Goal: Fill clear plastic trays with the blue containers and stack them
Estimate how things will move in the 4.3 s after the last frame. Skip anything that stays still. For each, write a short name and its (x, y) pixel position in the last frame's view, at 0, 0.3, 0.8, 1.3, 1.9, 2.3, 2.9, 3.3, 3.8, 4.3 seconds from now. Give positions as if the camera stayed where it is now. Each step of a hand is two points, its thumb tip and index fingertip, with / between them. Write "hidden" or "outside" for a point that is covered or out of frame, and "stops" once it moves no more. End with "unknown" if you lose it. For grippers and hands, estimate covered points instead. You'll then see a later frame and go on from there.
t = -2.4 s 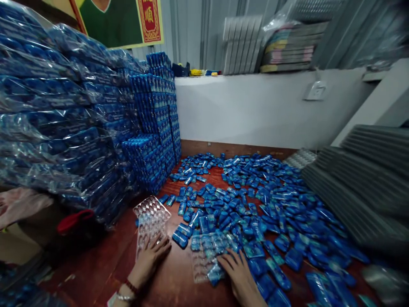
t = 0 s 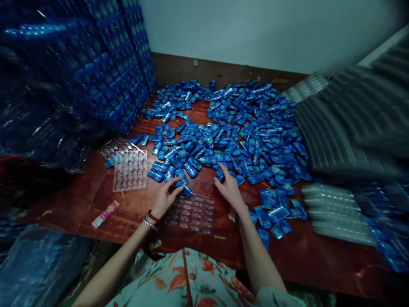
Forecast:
blue container: (180, 183) (179, 188) (182, 182) (182, 184) (181, 179) (186, 192) (186, 192) (184, 191) stops
blue container: (219, 175) (219, 192) (206, 191) (199, 193) (197, 196) (194, 195) stops
blue container: hidden hidden hidden hidden hidden hidden hidden hidden (169, 171) (161, 176)
blue container: hidden hidden hidden hidden hidden hidden hidden hidden (201, 169) (213, 176)
left hand: (183, 186)/(181, 179) (180, 189)/(179, 183) (183, 176)/(178, 168) (182, 179)/(185, 173) (180, 180)/(182, 178) (179, 195)/(184, 194) (184, 192)/(186, 192) (185, 196)/(190, 196) (175, 174)/(173, 171) (160, 182)/(162, 172)
right hand: (216, 178)/(217, 164) (220, 190)/(220, 181) (209, 194)/(211, 187) (205, 196)/(200, 191) (203, 201)/(197, 195) (206, 202)/(195, 194) (205, 195)/(196, 192) (198, 195)/(190, 194) (199, 172)/(197, 172) (214, 181)/(211, 172)

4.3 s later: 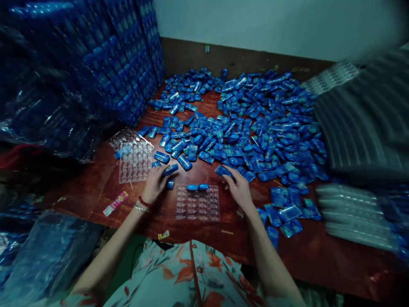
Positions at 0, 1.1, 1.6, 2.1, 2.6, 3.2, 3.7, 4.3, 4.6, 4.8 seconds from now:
blue container: (170, 170) hidden (193, 190) stops
blue container: (223, 171) hidden (204, 192) stops
blue container: hidden hidden (185, 162) (164, 178) (177, 186) (192, 196) stops
blue container: hidden hidden (203, 157) (224, 174) (215, 185) (204, 198) stops
blue container: (170, 183) (170, 183) (170, 183) (170, 183) (170, 183) (170, 183) (165, 185) (186, 209) hidden hidden
blue container: hidden hidden hidden hidden (221, 172) (221, 172) (220, 178) (208, 208) (204, 207) (204, 207)
left hand: (169, 175)/(170, 165) (195, 200)/(198, 198) (189, 166)/(185, 156) (162, 184)/(167, 172) (186, 204)/(195, 198) (174, 192)/(178, 183) (165, 184)/(158, 181) (175, 215)/(184, 207) (186, 211)/(193, 205) (189, 210)/(194, 204)
right hand: (224, 176)/(221, 167) (203, 199)/(196, 189) (207, 165)/(203, 161) (223, 178)/(222, 169) (212, 204)/(201, 198) (216, 198)/(208, 188) (223, 181)/(220, 174) (217, 214)/(210, 204) (210, 212)/(201, 206) (205, 210)/(199, 206)

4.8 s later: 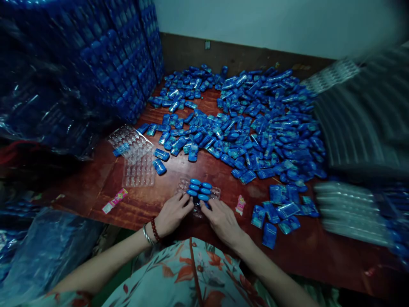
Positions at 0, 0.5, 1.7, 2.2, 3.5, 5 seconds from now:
blue container: (204, 204) hidden (206, 196) stops
blue container: hidden hidden (202, 209) (207, 207) (204, 200) (204, 200)
blue container: hidden hidden hidden hidden (227, 166) (180, 210)
blue container: hidden hidden hidden hidden (238, 171) (203, 215)
left hand: (189, 206)/(195, 201) (189, 209)/(199, 203) (179, 209)/(189, 200) (193, 214)/(199, 210) (223, 172)/(228, 160) (178, 221)/(181, 206)
right hand: (205, 207)/(199, 202) (205, 211)/(200, 197) (213, 216)/(201, 208) (205, 211)/(198, 203) (246, 179)/(236, 168) (213, 224)/(200, 214)

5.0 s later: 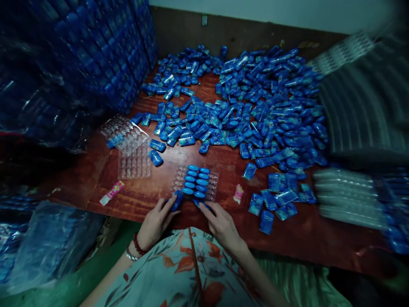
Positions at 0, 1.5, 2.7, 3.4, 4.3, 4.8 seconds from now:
blue container: (176, 200) (187, 188) stops
blue container: (201, 205) (199, 191) stops
blue container: (156, 158) (153, 154) (147, 161) (149, 164) (181, 163) (182, 160)
blue container: (250, 171) (244, 170) (231, 177) (234, 179) (213, 167) (214, 166)
left hand: (175, 211)/(178, 197) (161, 159)/(155, 149) (151, 171)/(151, 166) (149, 171)/(148, 163) (177, 165)/(185, 161) (179, 165)/(184, 165)
right hand: (210, 213)/(197, 204) (239, 169)/(246, 165) (233, 178)/(235, 177) (234, 185)/(234, 176) (224, 171)/(215, 166) (215, 165)/(210, 167)

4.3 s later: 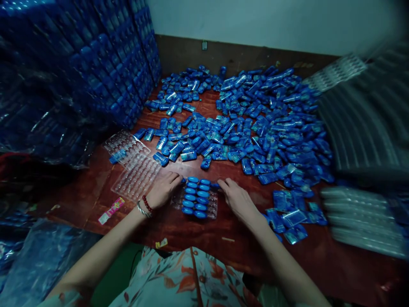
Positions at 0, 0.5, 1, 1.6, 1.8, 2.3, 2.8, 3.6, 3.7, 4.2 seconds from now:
blue container: hidden hidden (182, 156) (174, 156) (165, 174) (173, 178) (180, 181) stops
blue container: hidden hidden hidden (248, 188) (223, 192) (219, 190) (215, 188) stops
blue container: hidden hidden hidden hidden hidden hidden hidden (165, 194) (172, 193) (180, 186)
blue container: hidden hidden hidden hidden hidden hidden hidden (239, 201) (228, 200) (218, 196)
left hand: (178, 183)/(186, 178) (180, 182)/(185, 181) (186, 162)/(189, 161) (178, 162)/(178, 152) (165, 175)/(166, 169) (178, 185)/(184, 180) (174, 177)/(183, 170) (165, 194)/(166, 189) (171, 195)/(173, 191) (176, 189)/(183, 187)
right hand: (227, 189)/(217, 183) (217, 183)/(212, 185) (221, 166)/(210, 164) (246, 186)/(247, 178) (228, 196)/(225, 191) (220, 191)/(213, 187) (226, 179)/(223, 171) (241, 205)/(242, 200) (234, 204)/(235, 197) (223, 201)/(214, 197)

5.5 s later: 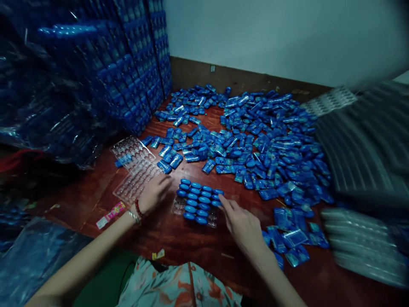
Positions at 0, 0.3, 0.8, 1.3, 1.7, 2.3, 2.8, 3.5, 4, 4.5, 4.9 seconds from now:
blue container: hidden (167, 159) (162, 162) (179, 201) (182, 199) stops
blue container: (208, 166) (209, 167) (228, 175) (217, 214) (216, 209) (217, 202) stops
blue container: hidden hidden hidden (179, 161) (179, 161) (181, 159) (165, 204) (179, 202) (182, 201) stops
blue container: hidden hidden hidden (224, 174) (224, 174) (221, 174) (226, 218) (215, 212) (218, 206) stops
blue container: hidden hidden hidden hidden hidden hidden hidden hidden hidden (167, 147) (156, 170)
blue container: hidden hidden hidden hidden hidden hidden hidden hidden (171, 152) (173, 157) (223, 159)
left hand: (170, 182)/(175, 177) (171, 168)/(168, 162) (163, 168)/(168, 160) (173, 205)/(180, 200) (180, 207)/(188, 204) (182, 163)/(184, 153) (162, 204)/(163, 199) (171, 209)/(184, 201) (179, 207)/(190, 194) (166, 150)/(168, 144) (159, 172)/(159, 167)
right hand: (224, 205)/(218, 194) (210, 166)/(212, 157) (233, 177)/(232, 170) (224, 218)/(217, 210) (217, 213)/(210, 208) (225, 176)/(217, 172) (234, 222)/(232, 215) (221, 217)/(210, 214) (204, 173)/(195, 170) (175, 156)/(169, 156) (220, 160)/(223, 153)

